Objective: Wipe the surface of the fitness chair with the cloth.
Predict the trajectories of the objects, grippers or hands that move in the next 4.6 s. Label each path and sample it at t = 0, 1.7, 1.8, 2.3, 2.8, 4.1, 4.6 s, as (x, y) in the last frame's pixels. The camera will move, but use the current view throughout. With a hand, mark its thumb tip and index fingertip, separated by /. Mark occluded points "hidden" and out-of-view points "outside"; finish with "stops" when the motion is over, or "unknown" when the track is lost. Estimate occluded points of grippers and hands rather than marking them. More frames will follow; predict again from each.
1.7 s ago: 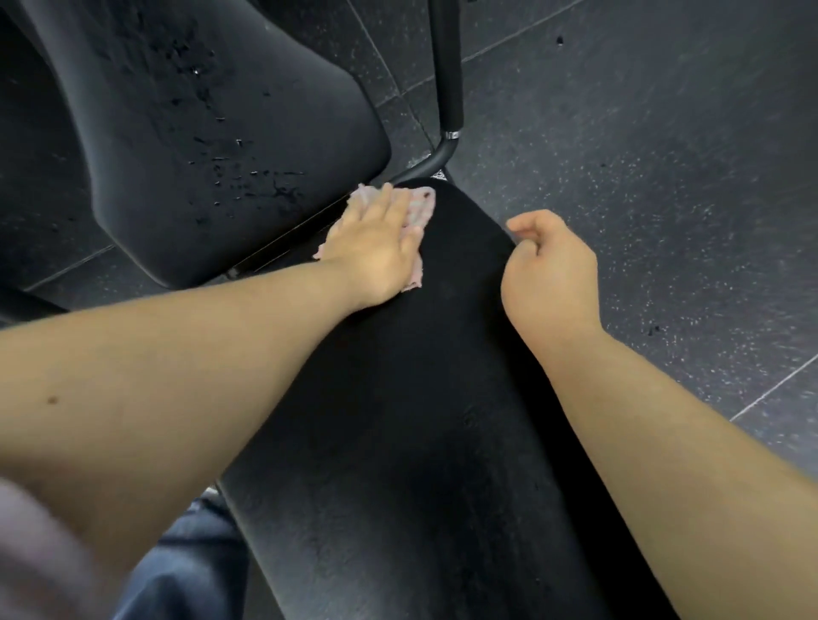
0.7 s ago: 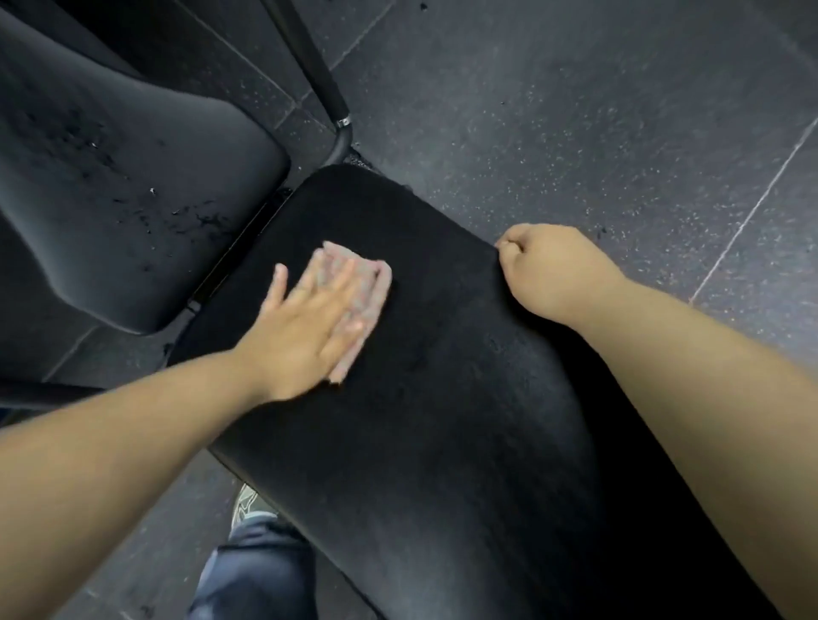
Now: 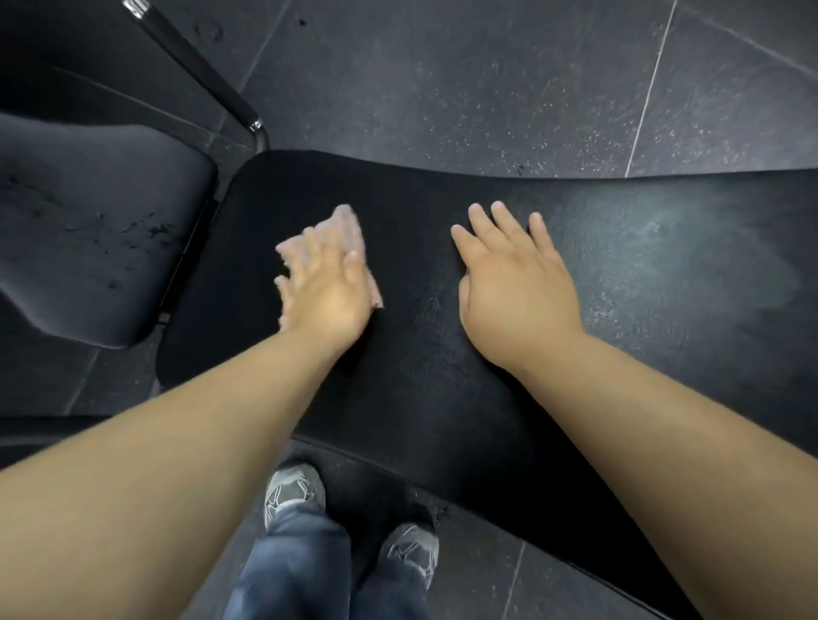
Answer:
pink cleaning cloth: (330, 258) (298, 362) (371, 386) outside outside (361, 367) (174, 431)
left hand: (348, 249)/(341, 216) (314, 382)/(306, 330) (402, 417)/(388, 354) outside outside (391, 339)/(393, 331) (184, 417)/(209, 402)
right hand: (469, 264)/(459, 211) (328, 363)/(329, 313) (433, 380)/(431, 329) outside outside (618, 457)/(629, 369) (239, 423)/(225, 399)

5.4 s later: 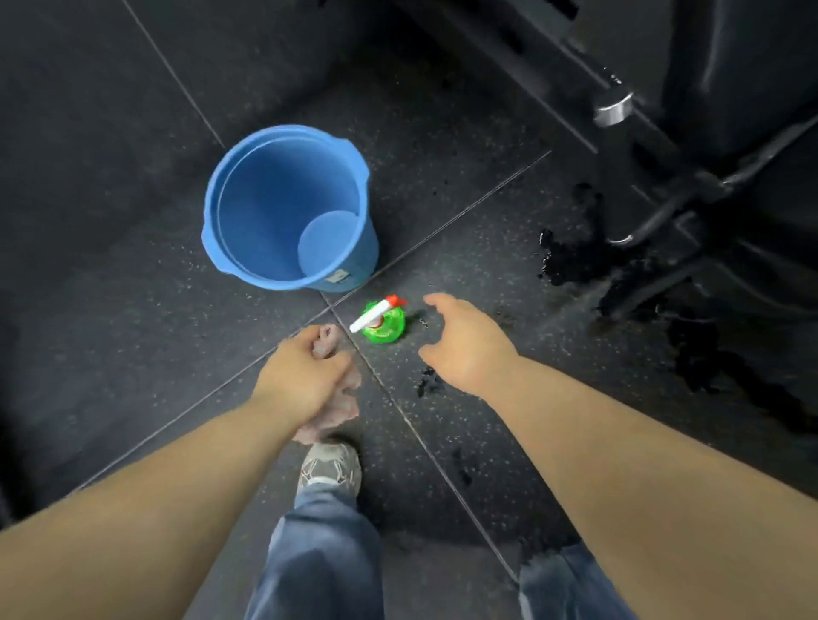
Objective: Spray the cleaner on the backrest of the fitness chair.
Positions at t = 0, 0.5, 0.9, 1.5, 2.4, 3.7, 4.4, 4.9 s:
pink cleaning cloth: (329, 386) (371, 320) (364, 362) (623, 417) outside outside (735, 362) (622, 325)
green spray bottle: (382, 320) (386, 318) (391, 321) (643, 430) outside outside (754, 468) (611, 392)
left hand: (343, 354)/(342, 353) (366, 319)/(359, 318) (396, 321)/(382, 315) (659, 429)/(709, 388) outside outside (755, 355)/(781, 361) (653, 307)/(654, 311)
right hand: (423, 346)/(426, 292) (394, 349)/(405, 290) (433, 379)/(450, 319) (675, 410)/(730, 395) outside outside (799, 420)/(809, 450) (624, 374)/(644, 363)

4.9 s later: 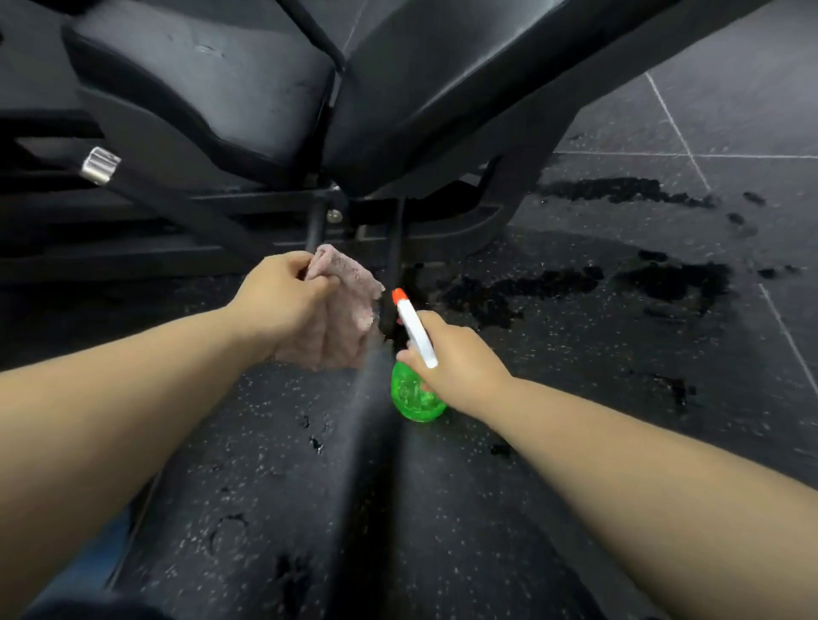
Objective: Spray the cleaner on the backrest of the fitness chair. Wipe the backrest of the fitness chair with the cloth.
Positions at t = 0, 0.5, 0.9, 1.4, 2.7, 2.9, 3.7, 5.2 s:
pink cleaning cloth: (335, 311) (406, 257) outside hidden outside hidden hidden hidden
green spray bottle: (418, 377) (398, 423) (398, 423) hidden hidden hidden hidden hidden
left hand: (333, 274)/(340, 277) (406, 213)/(411, 222) outside unknown
right hand: (396, 349)/(407, 327) (450, 394)/(437, 347) outside unknown

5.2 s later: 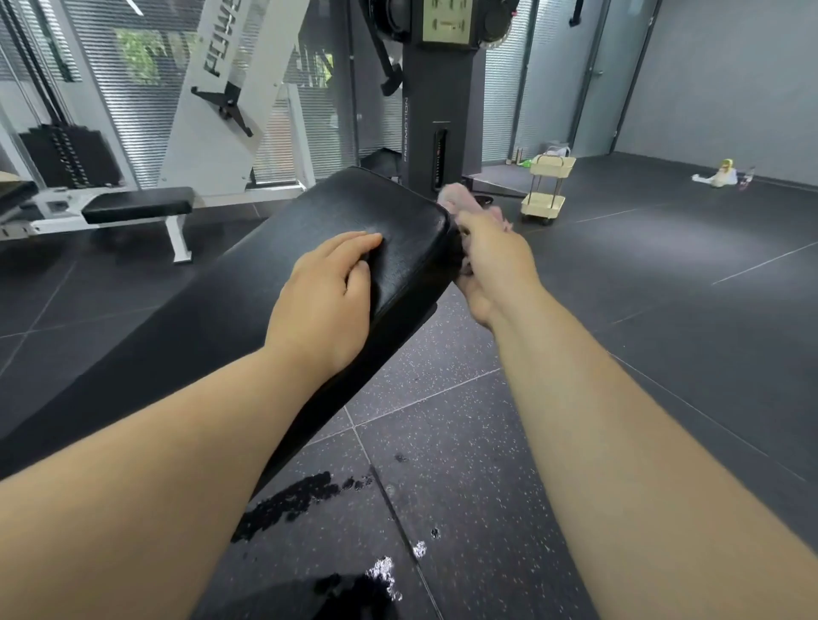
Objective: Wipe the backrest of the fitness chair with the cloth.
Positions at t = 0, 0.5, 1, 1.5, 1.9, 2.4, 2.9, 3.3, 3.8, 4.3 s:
pink cleaning cloth: (465, 217) (458, 265) (469, 294) (428, 332) (429, 325) (429, 332) (410, 385) (349, 401) (366, 460) (347, 420)
left hand: (352, 257)/(377, 232) (350, 256)/(377, 231) (351, 258)/(376, 231) (349, 257)/(370, 229) (323, 340)/(333, 290) (325, 337)/(334, 289) (303, 342)/(328, 295) (284, 349)/(316, 309) (341, 512)/(373, 438) (312, 406)/(353, 405)
right hand: (447, 206)/(453, 203) (451, 248)/(461, 246) (471, 286)/(466, 272) (422, 341)/(420, 314) (419, 323)/(435, 280) (428, 334)/(436, 287) (416, 381)/(408, 345) (324, 437)/(338, 371) (352, 472)/(393, 423) (289, 496)/(374, 384)

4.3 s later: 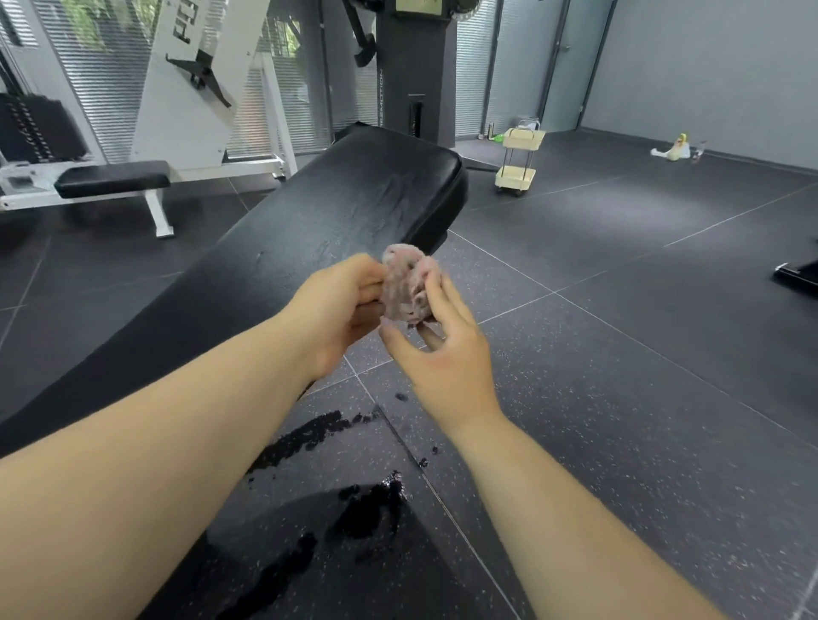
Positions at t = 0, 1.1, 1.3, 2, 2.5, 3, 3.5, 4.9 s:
pink cleaning cloth: (409, 285) (442, 225) (387, 302) (322, 373) (334, 357) (340, 343) (370, 336) (313, 400)
left hand: (387, 276)/(410, 280) (344, 265)/(350, 232) (339, 264)/(350, 232) (301, 279)/(319, 251) (293, 297)/(311, 265) (291, 297)/(310, 268) (271, 320)/(287, 289) (262, 332)/(277, 301)
right hand: (378, 328)/(424, 264) (439, 240)/(440, 210) (390, 320)/(380, 289) (340, 391)/(308, 358) (338, 382)/(325, 341) (342, 369)/(334, 327) (354, 347)/(349, 332) (317, 397)/(317, 379)

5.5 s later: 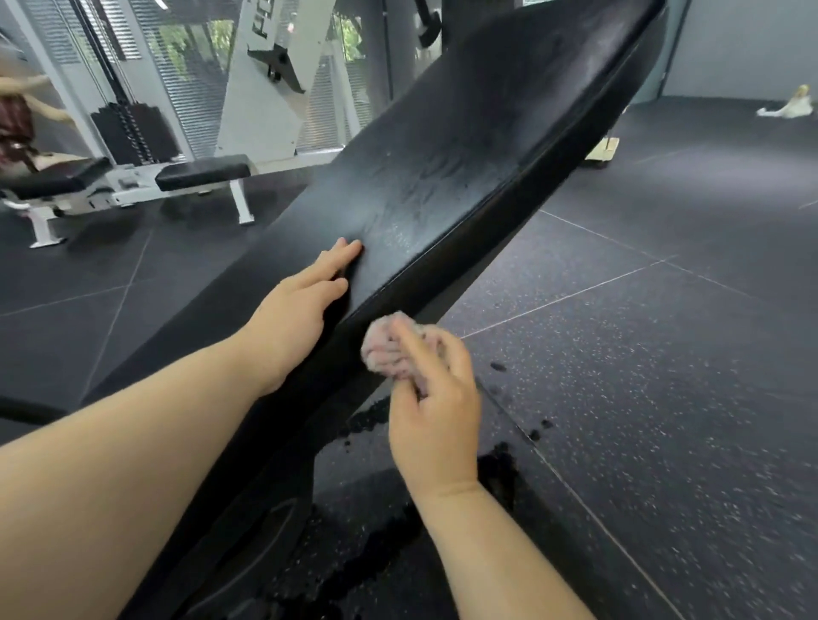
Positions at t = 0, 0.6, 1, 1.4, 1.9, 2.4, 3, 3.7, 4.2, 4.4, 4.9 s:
pink cleaning cloth: (396, 348) (363, 381) (295, 452) (361, 330) (445, 305) (478, 299) (463, 308) (319, 393) (293, 423) (172, 556) (159, 574)
left hand: (339, 283)/(361, 239) (280, 294)/(305, 262) (269, 345)/(283, 302) (262, 354)/(282, 307) (253, 370)/(283, 323) (254, 366)/(278, 315) (252, 365)/(275, 316) (147, 474)/(185, 426) (123, 510)/(155, 456) (103, 519)/(140, 465) (103, 538)/(139, 478)
right hand: (408, 372)/(393, 317) (373, 405)/(359, 349) (301, 469)/(277, 428) (347, 367)/(336, 309) (431, 315)/(452, 272) (473, 295)/(466, 288) (458, 310)/(462, 290) (299, 427)/(309, 374) (277, 461)/(284, 404) (183, 580)/(151, 533) (175, 593)/(148, 548)

